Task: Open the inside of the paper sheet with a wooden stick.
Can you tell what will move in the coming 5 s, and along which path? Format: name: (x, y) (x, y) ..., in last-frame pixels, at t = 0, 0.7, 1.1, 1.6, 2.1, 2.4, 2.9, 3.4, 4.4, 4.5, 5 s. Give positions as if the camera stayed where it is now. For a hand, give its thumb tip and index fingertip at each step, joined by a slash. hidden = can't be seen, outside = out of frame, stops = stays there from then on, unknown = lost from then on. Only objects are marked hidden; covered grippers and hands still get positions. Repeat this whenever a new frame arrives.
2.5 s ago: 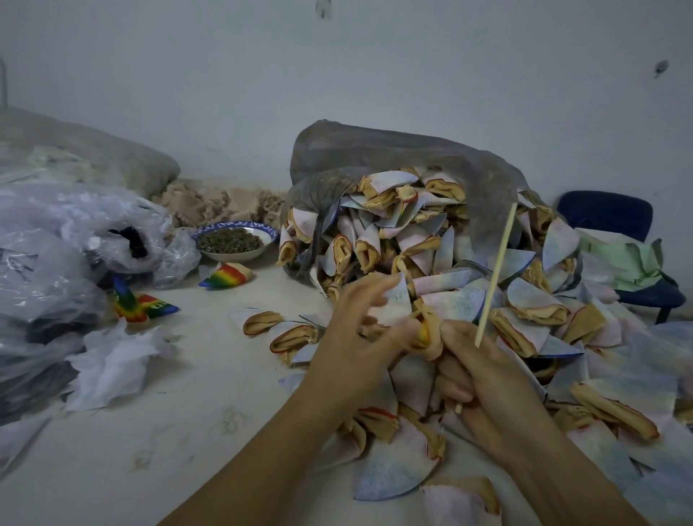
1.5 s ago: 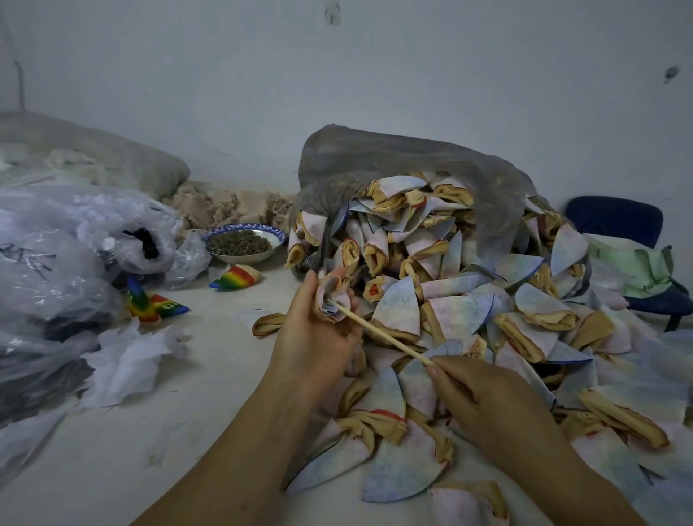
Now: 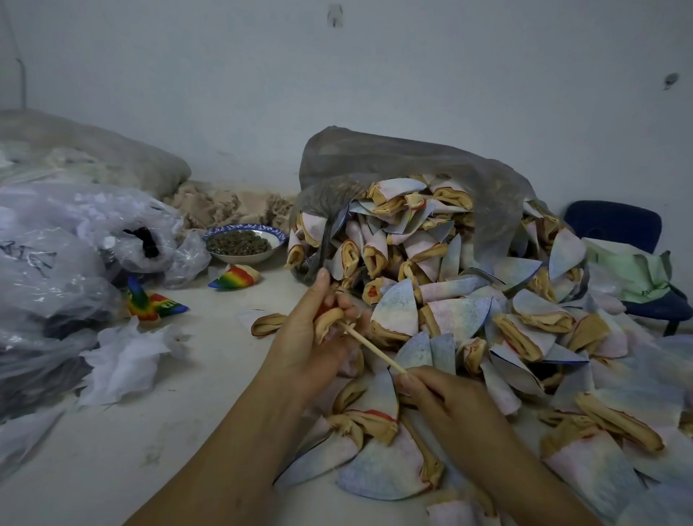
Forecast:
folded rainbow cone sheet with tan rim: (329, 323) (322, 310) (319, 311) (330, 318) (341, 318) (319, 324) (338, 330) (343, 322) (333, 330) (336, 338) (350, 341)
left hand: (328, 273)/(333, 302) (343, 289)/(342, 320) (313, 276)/(341, 296) (334, 286)/(356, 326) (334, 273)/(356, 281) (305, 269)/(313, 299) (335, 286)/(343, 325) (335, 282)/(360, 315) (322, 271)/(320, 312) (332, 277)/(324, 317) (344, 284)/(352, 330)
right hand: (406, 378)/(395, 386) (405, 381)/(400, 395) (417, 380)/(413, 394) (407, 378)/(401, 393) (414, 374)/(415, 392) (411, 376)/(411, 391) (397, 380)/(394, 400) (413, 378)/(398, 388) (414, 382)/(401, 387) (410, 379)/(399, 389) (405, 379)/(391, 387)

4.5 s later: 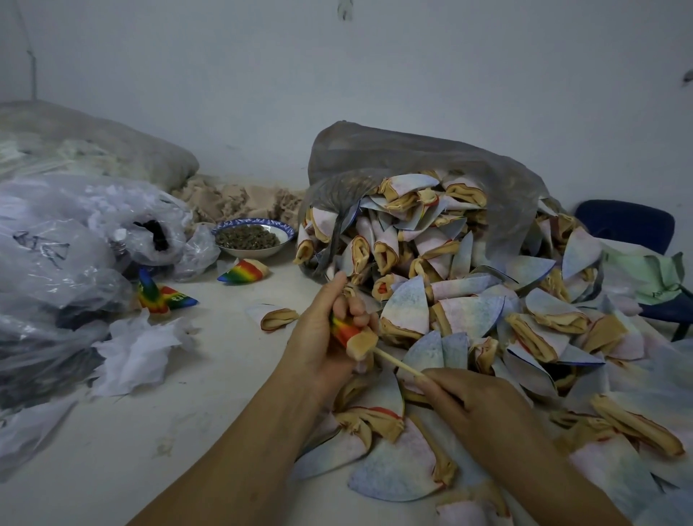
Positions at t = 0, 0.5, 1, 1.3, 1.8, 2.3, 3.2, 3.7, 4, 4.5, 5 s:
wooden stick: (405, 367) (406, 366) (406, 364) (410, 368) (428, 354) (435, 350) (438, 350) (428, 348) (444, 341) (476, 320) (454, 319)
folded rainbow cone sheet with tan rim: (349, 334) (362, 338) (366, 339) (371, 342) (388, 312) (394, 310) (393, 316) (374, 312) (396, 307) (410, 310) (382, 295)
left hand: (345, 272)/(337, 313) (357, 280)/(365, 327) (354, 279)/(363, 330) (366, 283)/(371, 342) (397, 296)/(416, 305) (380, 288)/(389, 278) (374, 288)/(395, 293) (341, 278)/(362, 289) (387, 291)/(392, 287) (398, 306)/(407, 296) (377, 299)/(384, 292)
right hand: (424, 378)/(410, 387) (419, 377)/(403, 384) (422, 380)/(406, 385) (424, 386)/(403, 394) (440, 372)/(418, 383) (447, 368)/(433, 378) (455, 364)/(434, 382) (448, 367)/(436, 382) (460, 356)/(454, 372) (496, 334)/(510, 352) (483, 344)/(487, 357)

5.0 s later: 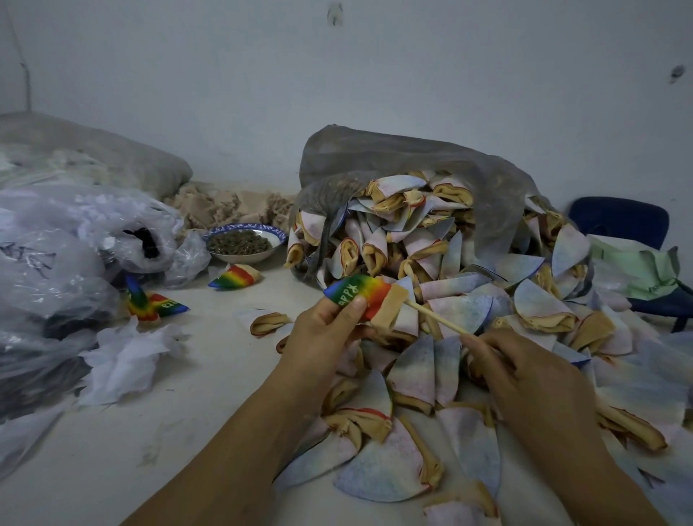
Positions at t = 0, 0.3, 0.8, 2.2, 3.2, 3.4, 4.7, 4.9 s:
wooden stick: (440, 319) (439, 317) (407, 346) (439, 337) (473, 289) (474, 292) (424, 303) (419, 305)
folded rainbow cone sheet with tan rim: (367, 297) (365, 295) (348, 294) (333, 295) (429, 346) (427, 343) (399, 358) (403, 360)
left hand: (361, 301)/(370, 294) (360, 298)/(371, 297) (344, 286)/(352, 284) (324, 283)/(341, 285) (413, 339)/(410, 344) (401, 332)/(409, 345) (397, 315)/(408, 326) (392, 310)/(409, 318)
right hand: (468, 343)/(474, 356) (470, 343)/(475, 351) (439, 360)/(447, 385) (462, 359)/(482, 380) (446, 332)/(431, 335) (446, 334)/(431, 343) (413, 358)/(411, 358) (418, 355)/(418, 369)

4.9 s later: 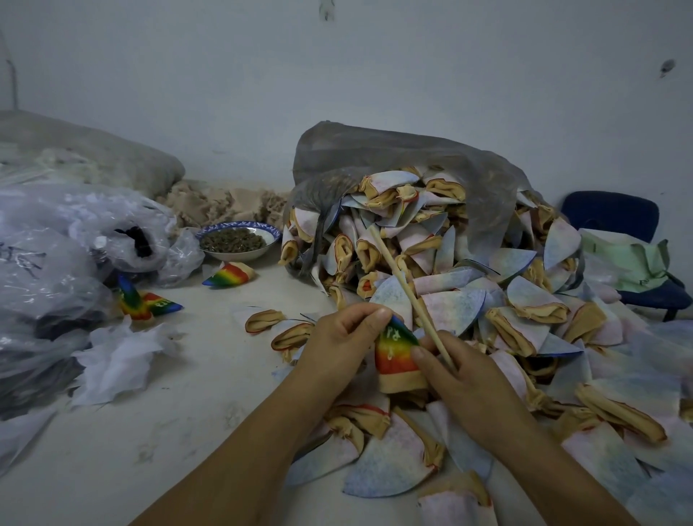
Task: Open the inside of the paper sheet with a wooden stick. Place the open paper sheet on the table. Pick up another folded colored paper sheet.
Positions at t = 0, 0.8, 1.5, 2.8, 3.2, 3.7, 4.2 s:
wooden stick: (413, 299) (469, 281) (459, 285) (477, 281) (474, 277) (479, 315) (470, 293)
folded rainbow cone sheet with tan rim: (397, 354) (261, 269) stops
folded rainbow cone sheet with tan rim: hidden hidden (361, 300) (430, 344) (424, 336) (424, 340) (388, 311)
left hand: (385, 305)/(402, 313) (358, 307)/(366, 300) (361, 286)/(375, 275) (422, 332)/(433, 331) (412, 326)/(422, 330) (404, 316)/(406, 325) (399, 300)/(402, 280)
right hand: (412, 349)/(412, 363) (461, 329)/(437, 339) (453, 332)/(431, 349) (437, 334)/(434, 335) (437, 331)/(427, 325) (452, 326)/(432, 337) (463, 319)/(422, 334)

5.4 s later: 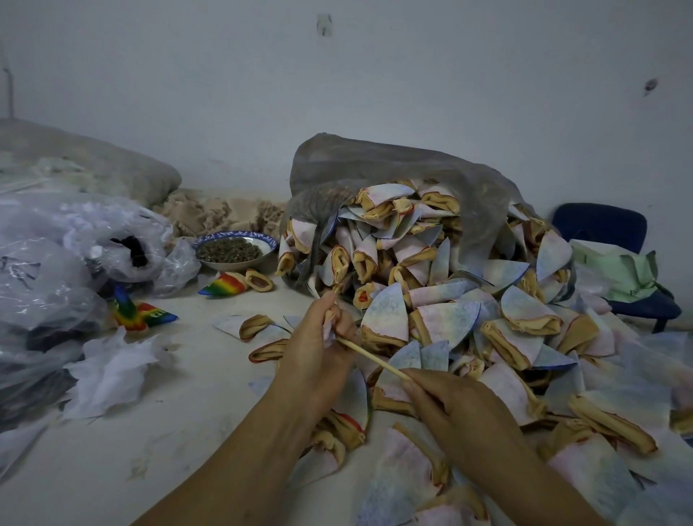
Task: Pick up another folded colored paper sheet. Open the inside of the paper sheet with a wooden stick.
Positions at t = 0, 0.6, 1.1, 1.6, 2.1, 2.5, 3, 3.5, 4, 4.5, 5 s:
wooden stick: (388, 367) (384, 368) (383, 360) (389, 365) (406, 363) (451, 333) (439, 355) (416, 363) (415, 367) (416, 363) (418, 360)
folded rainbow cone sheet with tan rim: (331, 326) (327, 316) (316, 319) (325, 320) (346, 314) (397, 273) (382, 318) (354, 319) (359, 327) (364, 322) (359, 317)
left hand: (338, 293)/(333, 322) (359, 304)/(349, 336) (328, 287)/(338, 302) (360, 306)/(355, 330) (380, 310)/(375, 339) (432, 292)/(451, 310) (372, 275)/(380, 276) (336, 286)/(356, 281) (359, 288)/(384, 301) (349, 285)/(384, 310) (335, 287)/(372, 302)
right hand: (403, 383)/(394, 393) (403, 387)/(391, 396) (414, 382)/(414, 405) (412, 384)/(413, 405) (423, 376)/(409, 389) (461, 347)/(440, 355) (453, 371)/(447, 387) (440, 383)/(427, 392) (433, 383)/(428, 399) (436, 382)/(425, 391) (440, 379)/(431, 396)

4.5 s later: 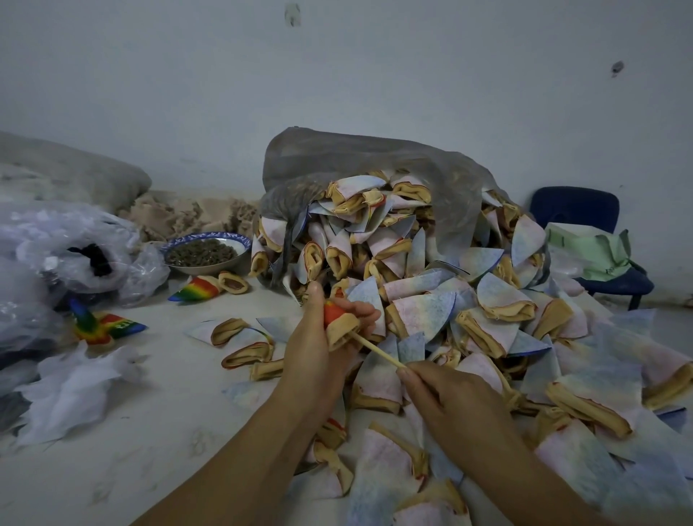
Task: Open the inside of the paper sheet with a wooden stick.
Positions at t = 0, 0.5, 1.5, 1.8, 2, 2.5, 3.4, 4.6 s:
folded rainbow cone sheet with tan rim: (336, 320) (331, 315) (340, 307) (335, 307) (337, 312) (333, 315) (330, 307) (346, 304)
left hand: (318, 283)/(356, 307) (304, 285)/(345, 299) (322, 286)/(371, 284) (323, 287)/(339, 272) (320, 286)/(342, 282) (313, 299)/(346, 290) (308, 283)/(336, 282) (319, 280)/(362, 280)
right hand: (409, 377)/(401, 386) (413, 374)/(408, 390) (401, 366)/(388, 395) (406, 380)/(399, 402) (402, 378)/(401, 397) (401, 383)/(399, 403) (400, 381)/(391, 399) (406, 375)/(388, 391)

